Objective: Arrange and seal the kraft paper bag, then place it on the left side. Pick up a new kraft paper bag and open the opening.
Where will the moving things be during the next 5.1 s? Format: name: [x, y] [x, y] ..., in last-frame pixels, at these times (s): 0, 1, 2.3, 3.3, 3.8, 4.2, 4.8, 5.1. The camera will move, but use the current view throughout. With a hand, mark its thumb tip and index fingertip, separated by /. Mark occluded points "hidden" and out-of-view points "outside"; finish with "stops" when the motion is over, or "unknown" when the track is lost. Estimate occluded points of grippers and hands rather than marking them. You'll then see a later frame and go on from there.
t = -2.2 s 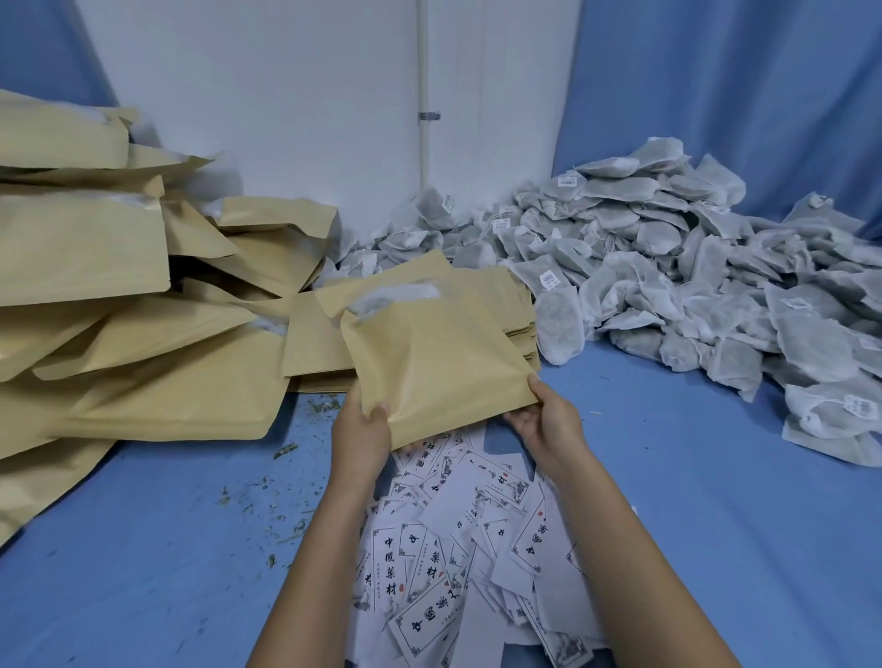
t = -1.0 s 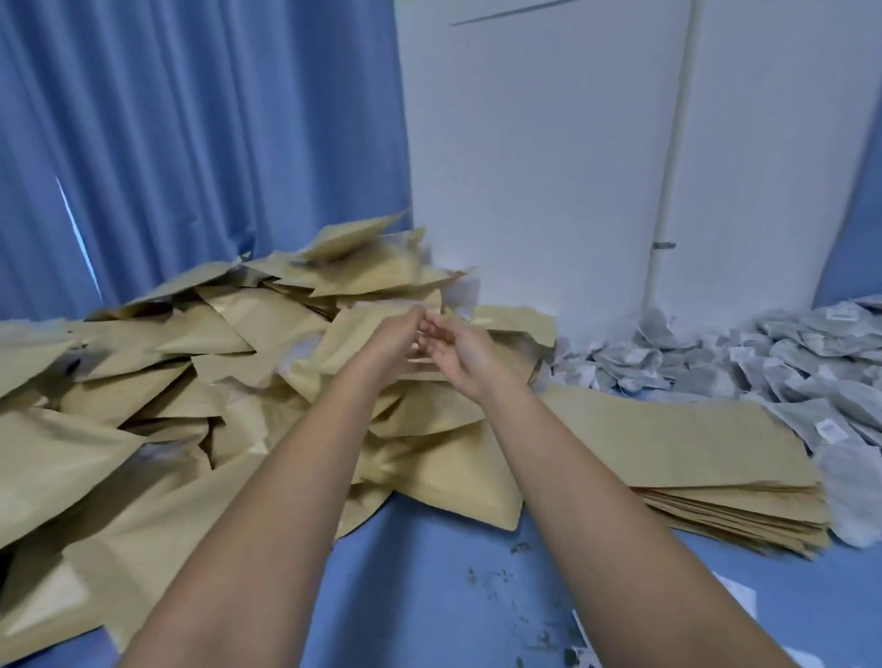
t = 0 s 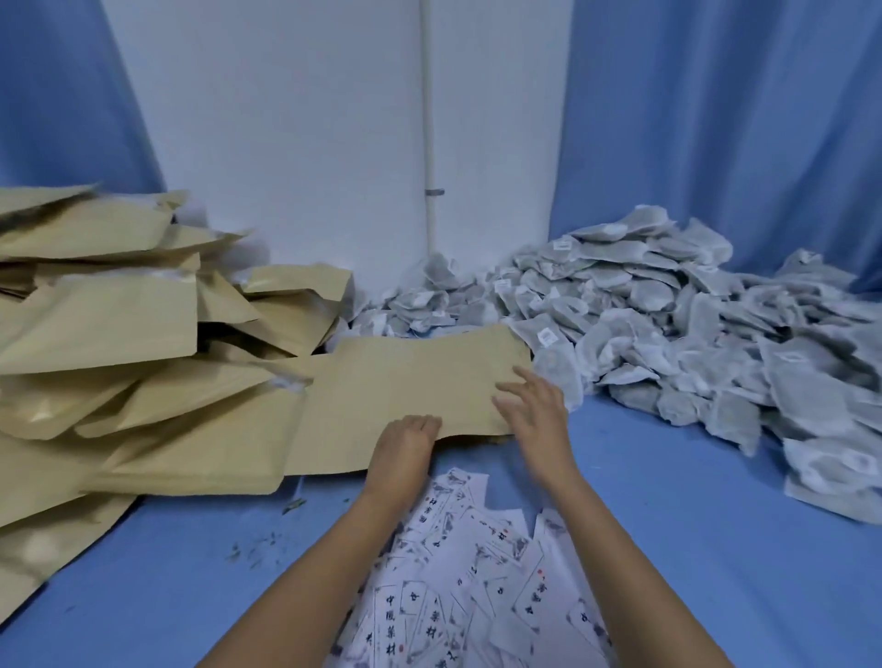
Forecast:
kraft paper bag: [407, 393] [412, 380] [448, 429] [457, 426] [484, 406] [490, 377] [443, 287] [428, 309]
left hand: [409, 451]/[433, 411] [424, 407]/[447, 382] [571, 418]/[557, 413] [544, 431]/[544, 450] [537, 444]/[544, 441] [535, 451]/[538, 432] [523, 399]/[540, 371] [480, 382]/[510, 347]
right hand: [492, 397]/[491, 391] [519, 382]/[507, 398] [559, 439]/[552, 414] [565, 451]/[576, 459] [560, 464]/[581, 480] [569, 450]/[584, 461] [529, 380]/[529, 388] [497, 365]/[491, 343]

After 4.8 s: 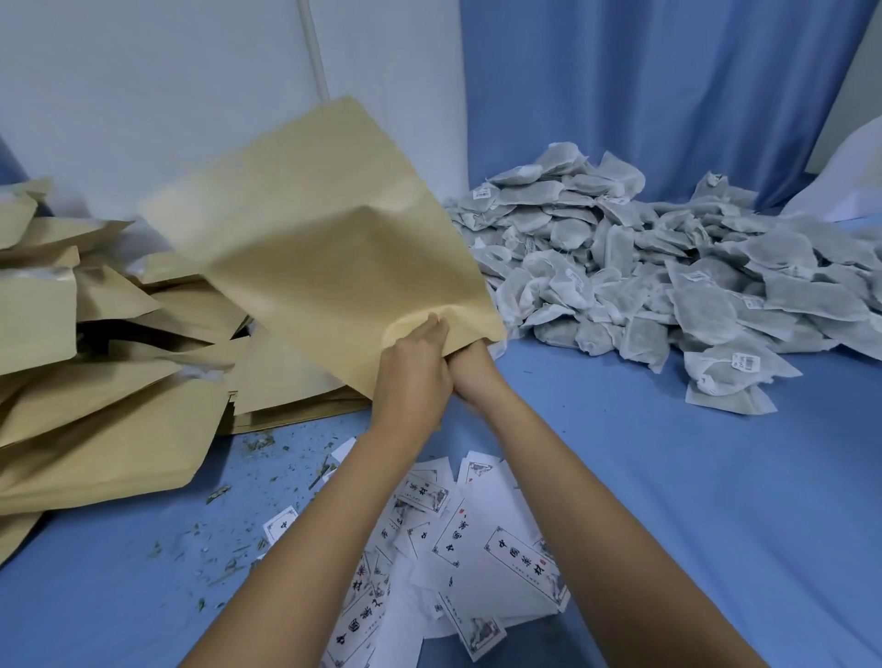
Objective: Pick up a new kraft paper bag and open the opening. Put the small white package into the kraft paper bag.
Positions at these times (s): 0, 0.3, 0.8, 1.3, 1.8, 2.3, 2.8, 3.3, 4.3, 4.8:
kraft paper bag: [331, 248] [319, 274] [435, 336] [464, 304] [464, 299] [383, 311] [367, 318] [336, 352] [326, 369] [366, 330]
bunch of small white packages: hidden hidden hidden hidden hidden [536, 313] [539, 327] [520, 364] [491, 328] [432, 361]
left hand: [424, 351]/[441, 321] [379, 341]/[407, 302] [404, 308]/[432, 286] [522, 286]/[526, 289] [507, 272]/[514, 275] [416, 258]/[426, 261] [396, 281]/[409, 281] [383, 322]/[399, 315] [382, 340]/[392, 342] [403, 338]/[404, 335]
right hand: [434, 332]/[430, 340] [399, 321]/[388, 300] [448, 321]/[410, 363] [557, 326]/[540, 318] [618, 367]/[642, 325] [525, 337]/[556, 284] [561, 357]/[551, 346] [510, 391]/[519, 377] [475, 347]/[474, 329] [437, 365]/[431, 368]

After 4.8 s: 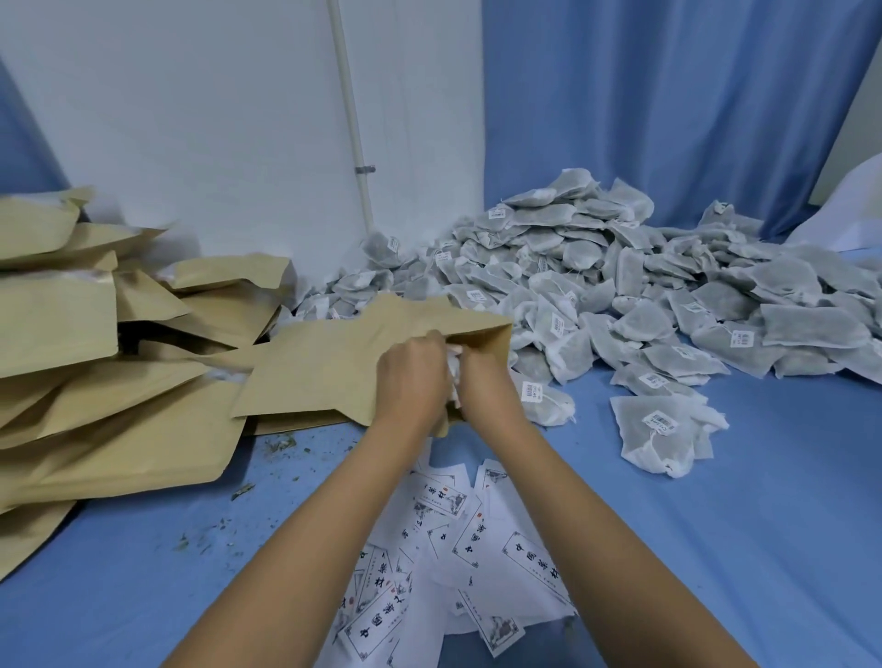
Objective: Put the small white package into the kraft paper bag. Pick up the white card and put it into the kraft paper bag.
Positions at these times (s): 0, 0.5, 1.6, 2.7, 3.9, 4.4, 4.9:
kraft paper bag: [393, 337] [385, 368] [344, 351] [340, 333] [323, 354] [304, 365] [309, 363]
small white package: [543, 402] [543, 402] [488, 334] [343, 321] hidden hidden hidden
white printed card: hidden hidden hidden hidden [420, 428] [408, 350] hidden
left hand: [429, 346]/[429, 343] [443, 339]/[448, 339] [409, 290]/[403, 305] [308, 302]/[316, 292] [339, 302]/[343, 315] [346, 303]/[353, 311] [358, 319]/[362, 320]
right hand: [457, 373]/[452, 376] [428, 360]/[413, 383] [476, 358]/[484, 351] [418, 377]/[406, 386] [415, 422]/[431, 439] [410, 350]/[427, 371] [376, 354]/[376, 368]

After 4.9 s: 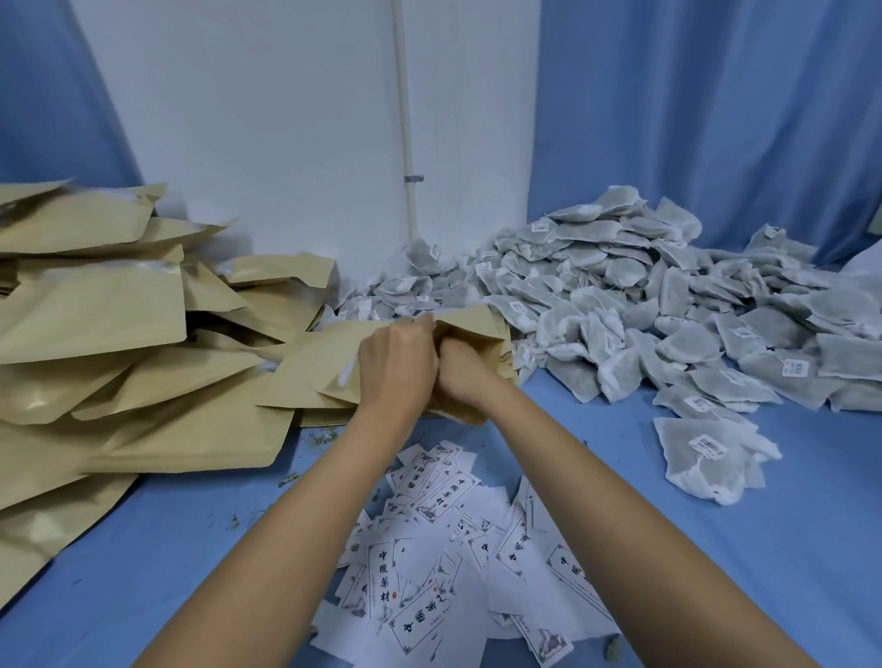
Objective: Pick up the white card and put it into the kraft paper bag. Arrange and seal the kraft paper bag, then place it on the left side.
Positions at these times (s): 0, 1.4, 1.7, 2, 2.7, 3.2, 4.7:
kraft paper bag: [365, 361] [421, 370] [410, 361] [416, 353] [414, 342] [406, 383] [400, 358]
left hand: [416, 321]/[418, 323] [432, 423]/[435, 417] [416, 436]/[409, 421] [420, 435]/[413, 418] [419, 429]/[414, 415] [368, 415]/[388, 416] [429, 441]/[419, 414]
right hand: [427, 357]/[427, 370] [505, 386]/[493, 380] [503, 391]/[501, 396] [510, 389]/[512, 401] [482, 398]/[486, 403] [474, 405]/[478, 409] [456, 418]/[462, 427]

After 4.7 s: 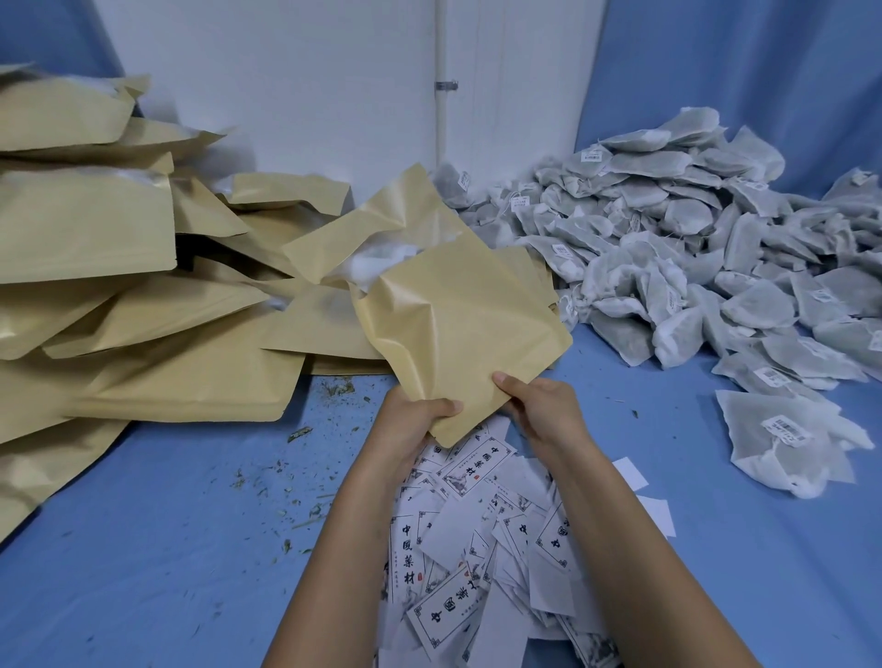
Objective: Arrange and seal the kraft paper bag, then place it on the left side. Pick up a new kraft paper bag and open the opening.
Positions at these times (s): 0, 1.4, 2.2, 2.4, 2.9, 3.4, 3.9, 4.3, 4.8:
kraft paper bag: [434, 306] [416, 290] [463, 321] [473, 324] [429, 277] outside hidden hidden hidden
kraft paper bag: [317, 325] [317, 325] [317, 325] [317, 325] [317, 325] [317, 325] [317, 325] [317, 325] [399, 310]
left hand: [461, 404]/[451, 373] [443, 369]/[452, 363] [457, 399]/[444, 366] [439, 380]/[429, 367] [375, 341]/[355, 307] [81, 329]/[79, 310] [98, 268]/[128, 268] [236, 277]/[265, 270] [416, 356]/[430, 337]
right hand: [493, 378]/[499, 389] [456, 381]/[451, 399] [549, 349]/[551, 361] [548, 355]/[554, 369] [508, 344]/[525, 306] [271, 317]/[279, 275] [79, 290]/[40, 277] [231, 302]/[198, 291] [467, 353]/[458, 338]

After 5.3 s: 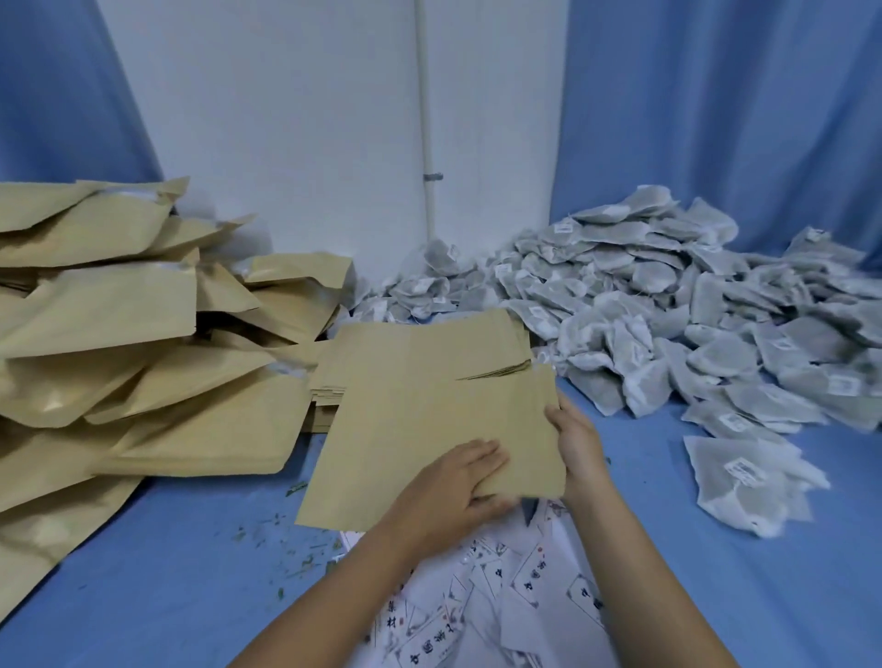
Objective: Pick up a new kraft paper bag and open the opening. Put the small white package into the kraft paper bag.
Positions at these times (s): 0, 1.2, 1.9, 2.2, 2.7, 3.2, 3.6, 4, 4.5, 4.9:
kraft paper bag: [427, 441] [438, 427] [502, 378] [503, 375] [495, 367] [471, 339] [504, 358] [485, 332] [483, 331] [449, 346]
bunch of small white packages: [620, 372] [620, 372] [620, 372] [620, 372] [620, 372] [620, 372] [620, 372] [612, 350] [624, 337] [560, 348]
left hand: [514, 495]/[507, 442] [520, 425]/[519, 450] [507, 460]/[506, 453] [501, 425]/[505, 425] [502, 403]/[506, 402] [508, 412]/[524, 370] [483, 349]/[503, 328] [483, 332]/[501, 318] [483, 333]/[504, 309] [489, 327]/[505, 339]
right hand: [545, 407]/[533, 383] [530, 415]/[522, 383] [528, 443]/[530, 446] [521, 433]/[523, 437] [533, 412]/[534, 418] [502, 398]/[491, 402] [482, 361]/[469, 356] [606, 374]/[646, 353] [641, 345]/[630, 355] [557, 361]/[560, 345]

